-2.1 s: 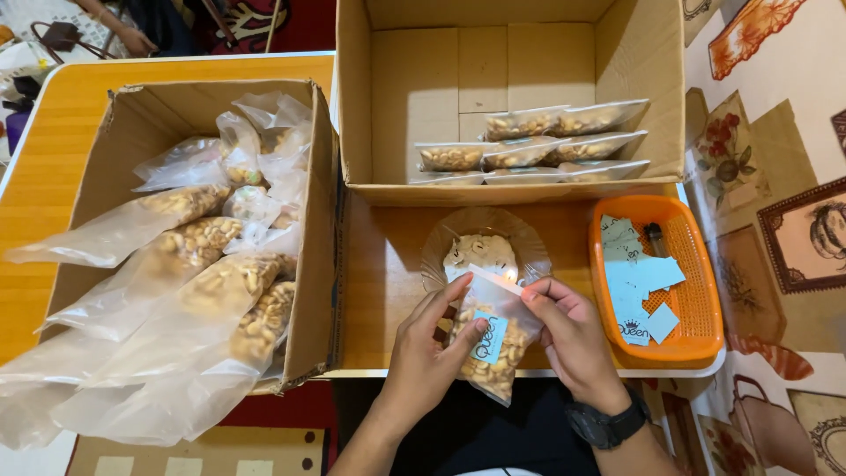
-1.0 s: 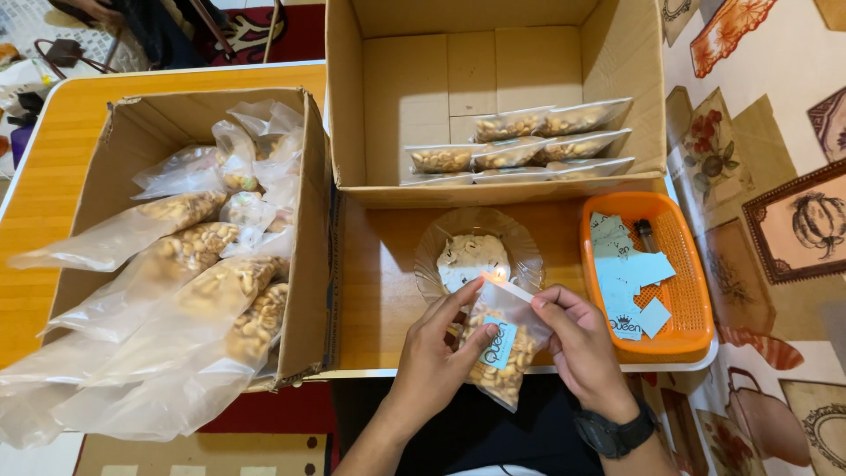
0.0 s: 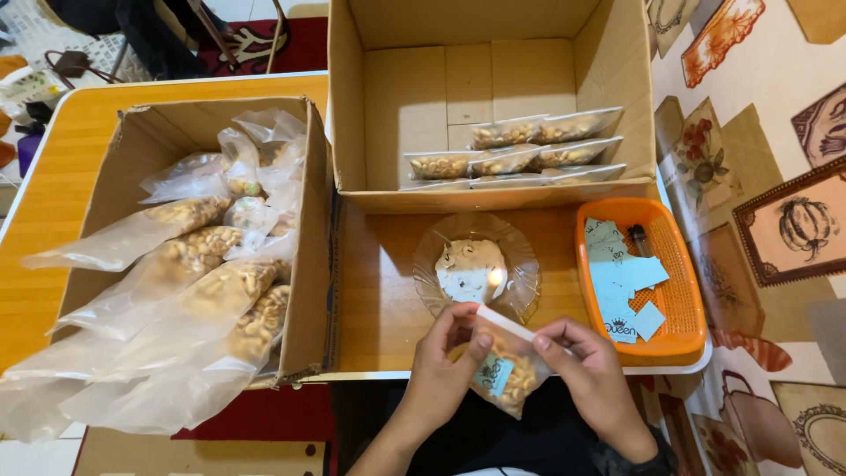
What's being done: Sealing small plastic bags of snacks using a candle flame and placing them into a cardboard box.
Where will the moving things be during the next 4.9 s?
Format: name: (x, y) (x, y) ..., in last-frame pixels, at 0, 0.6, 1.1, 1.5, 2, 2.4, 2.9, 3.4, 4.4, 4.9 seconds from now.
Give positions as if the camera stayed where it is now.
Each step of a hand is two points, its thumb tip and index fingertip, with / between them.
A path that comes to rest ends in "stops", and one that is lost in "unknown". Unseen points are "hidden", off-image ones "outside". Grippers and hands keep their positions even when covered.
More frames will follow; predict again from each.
labelled clear bag of nuts: (504, 362) (480, 378) (475, 375) (470, 379) (471, 374) (474, 379) (485, 405) (479, 426) (445, 180) (430, 82)
left hand: (490, 335)/(484, 313) (482, 372)/(475, 338) (462, 372)/(474, 363) (464, 375)/(444, 331) (453, 375)/(425, 327) (440, 381)/(412, 336) (432, 385)/(429, 343) (489, 375)/(506, 325) (416, 136)/(419, 165) (405, 59)/(384, 70)
right hand: (538, 340)/(532, 349) (488, 377)/(482, 366) (480, 380)/(476, 375) (472, 388)/(472, 377) (488, 382)/(495, 372) (500, 388)/(522, 381) (539, 436)/(545, 437) (505, 446)/(483, 427) (478, 152)/(472, 140) (451, 46)/(455, 43)

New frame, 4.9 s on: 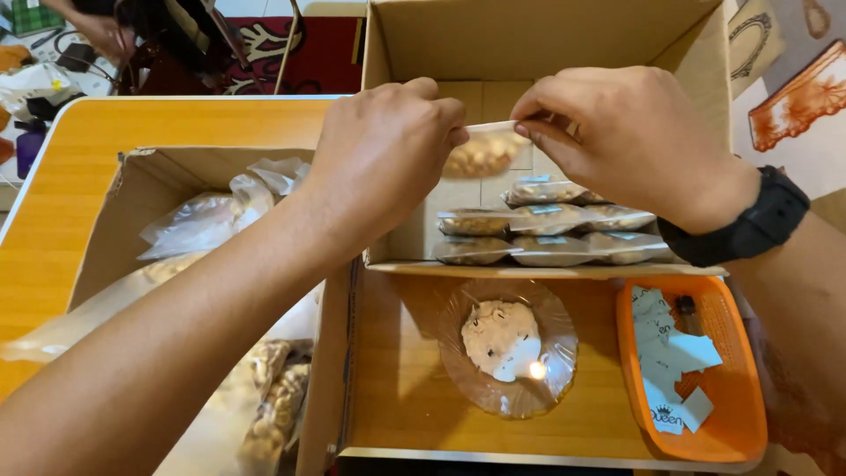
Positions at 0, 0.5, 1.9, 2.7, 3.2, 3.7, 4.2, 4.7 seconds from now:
labelled clear bag of nuts: (481, 149) (480, 189) (481, 199) stops
open frosted bag of nuts: (189, 445) (189, 445) (189, 445) (189, 445) (161, 429) outside outside outside
left hand: (460, 133)/(434, 145) (428, 184)/(442, 185) outside outside (200, 472)/(188, 450) outside outside outside/(493, 419)
right hand: (521, 127)/(525, 122) (509, 171)/(525, 178) (538, 438)/(518, 441) outside (239, 456)/(217, 415) outside outside outside

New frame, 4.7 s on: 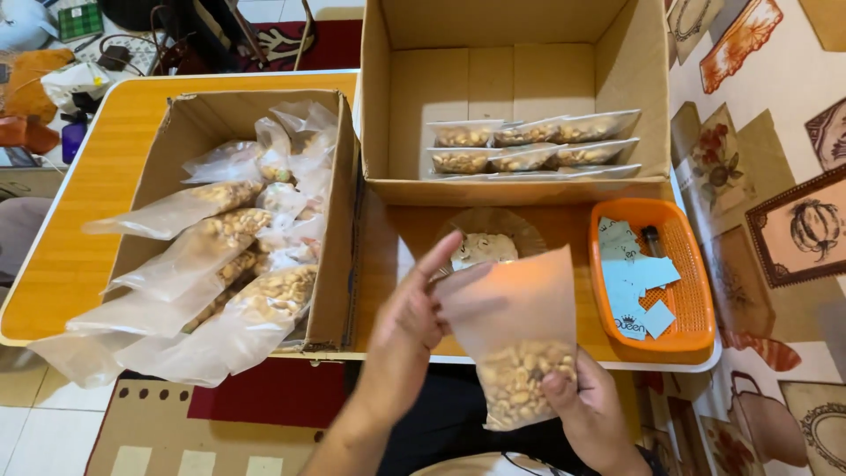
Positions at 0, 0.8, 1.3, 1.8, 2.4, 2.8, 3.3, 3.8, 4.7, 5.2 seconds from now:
open frosted bag of nuts: (516, 337) (497, 343) (486, 330) (495, 333) (478, 314) (454, 314) (434, 307) (435, 307) (449, 315) (445, 311)
left hand: (414, 297)/(458, 238) (502, 392)/(502, 370) (492, 365)/(493, 356) (500, 374)/(514, 353) (459, 345)/(482, 327) (489, 366)/(482, 344) (451, 335)/(448, 294) (444, 326)/(447, 293) (447, 326)/(453, 301) (434, 319)/(448, 295)
right hand: (550, 376)/(529, 345) (510, 390)/(500, 356) (500, 382)/(481, 368) (524, 358)/(506, 394) (482, 389)/(480, 358) (478, 385)/(473, 360) (497, 387)/(493, 399) (473, 389)/(471, 411) (436, 406)/(433, 417) (458, 396)/(449, 393)

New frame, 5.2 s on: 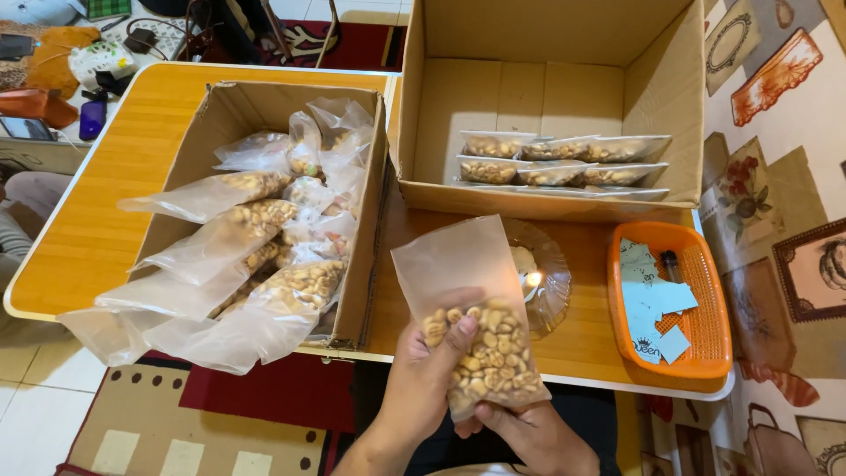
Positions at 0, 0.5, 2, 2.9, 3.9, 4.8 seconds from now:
open frosted bag of nuts: (471, 317) (456, 315) (546, 381) (559, 376) (595, 379) (602, 380)
light blue Queen paper label: (646, 349) (646, 349) (646, 349) (646, 349) (646, 349) (656, 333)
left hand: (472, 324)/(483, 301) (454, 319)/(466, 300) (549, 439)/(548, 405) (558, 439)/(552, 382) (574, 434)/(577, 400) (583, 397)/(589, 394)
right hand: (478, 405)/(467, 401) (515, 395)/(494, 415) (568, 312)/(551, 302) (632, 349)/(622, 341) (707, 317)/(663, 311) (667, 330)/(670, 336)

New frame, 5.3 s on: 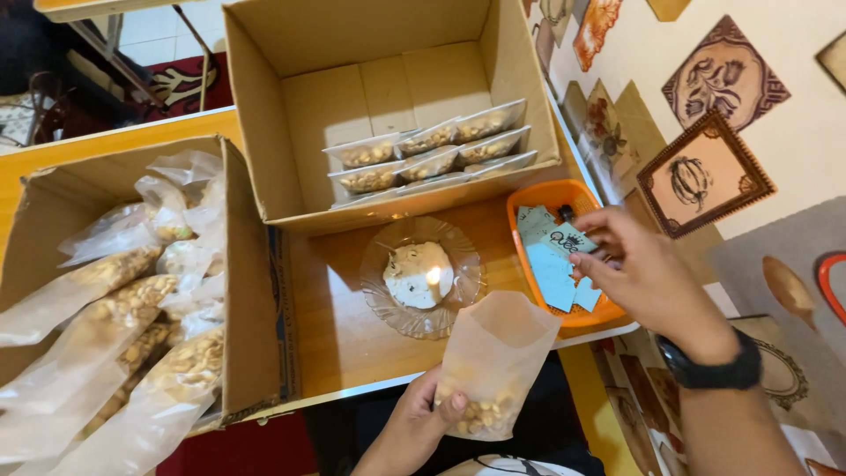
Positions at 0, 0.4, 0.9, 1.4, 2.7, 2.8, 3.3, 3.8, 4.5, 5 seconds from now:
open frosted bag of nuts: (494, 366) (462, 374) (432, 390) (415, 387) (415, 379) (420, 386) (396, 365) (420, 368) (445, 402) (413, 373)
light blue Queen paper label: (571, 241) (478, 342) (428, 399) (416, 404) (421, 426) (419, 435) (394, 421) (421, 417) (450, 430) (418, 416)
left hand: (463, 394)/(487, 371) (420, 408)/(456, 373) (401, 418)/(437, 384) (375, 407)/(425, 380) (427, 441)/(423, 392) (428, 449)/(428, 402) (401, 419)/(404, 365) (431, 420)/(424, 376) (461, 444)/(455, 407) (427, 421)/(422, 379)
right hand: (574, 265)/(571, 231) (501, 329)/(479, 319) (475, 336)/(477, 345) (429, 323)/(417, 340) (423, 371)/(423, 373) (433, 334)/(440, 344) (440, 324)/(447, 246) (458, 336)/(441, 285) (389, 354)/(401, 348) (426, 379)/(414, 375)

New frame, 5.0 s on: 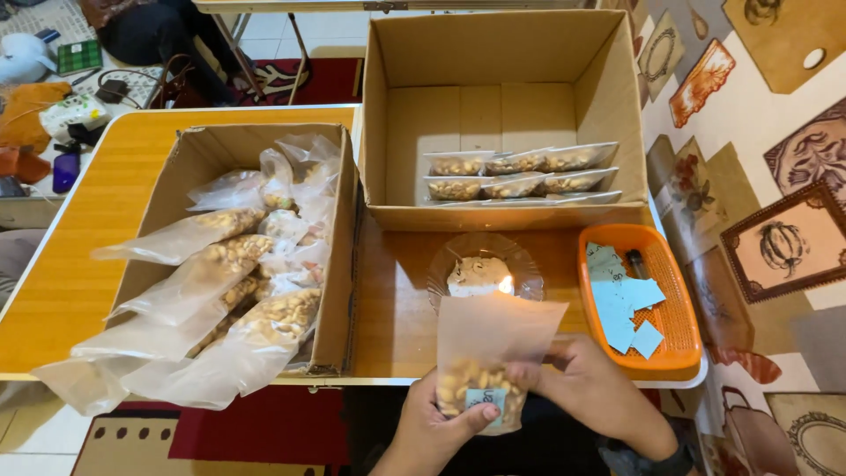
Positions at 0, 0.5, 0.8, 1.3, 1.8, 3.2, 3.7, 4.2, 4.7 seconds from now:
open frosted bag of nuts: (489, 362) (503, 363) (507, 380) (519, 383) (513, 381) (504, 379) (496, 359) (498, 393) (476, 402)
light blue Queen paper label: (485, 405) (502, 406) (505, 425) (522, 407) hidden (489, 404) hidden hidden hidden
left hand: (497, 409)/(491, 373) (517, 412)/(498, 359) (493, 408)/(505, 385) (477, 373)/(488, 365) (457, 367)/(462, 354) (462, 369)/(455, 371) (453, 362)/(451, 359) (461, 382)/(467, 389) (472, 390)/(472, 385)
right hand: (507, 368)/(489, 365) (555, 332)/(535, 327) (574, 351)/(561, 343) (577, 362)/(570, 347) (567, 356)/(565, 345) (554, 360)/(563, 347) (551, 360)/(548, 352) (562, 380)/(554, 378) (485, 390)/(484, 385)

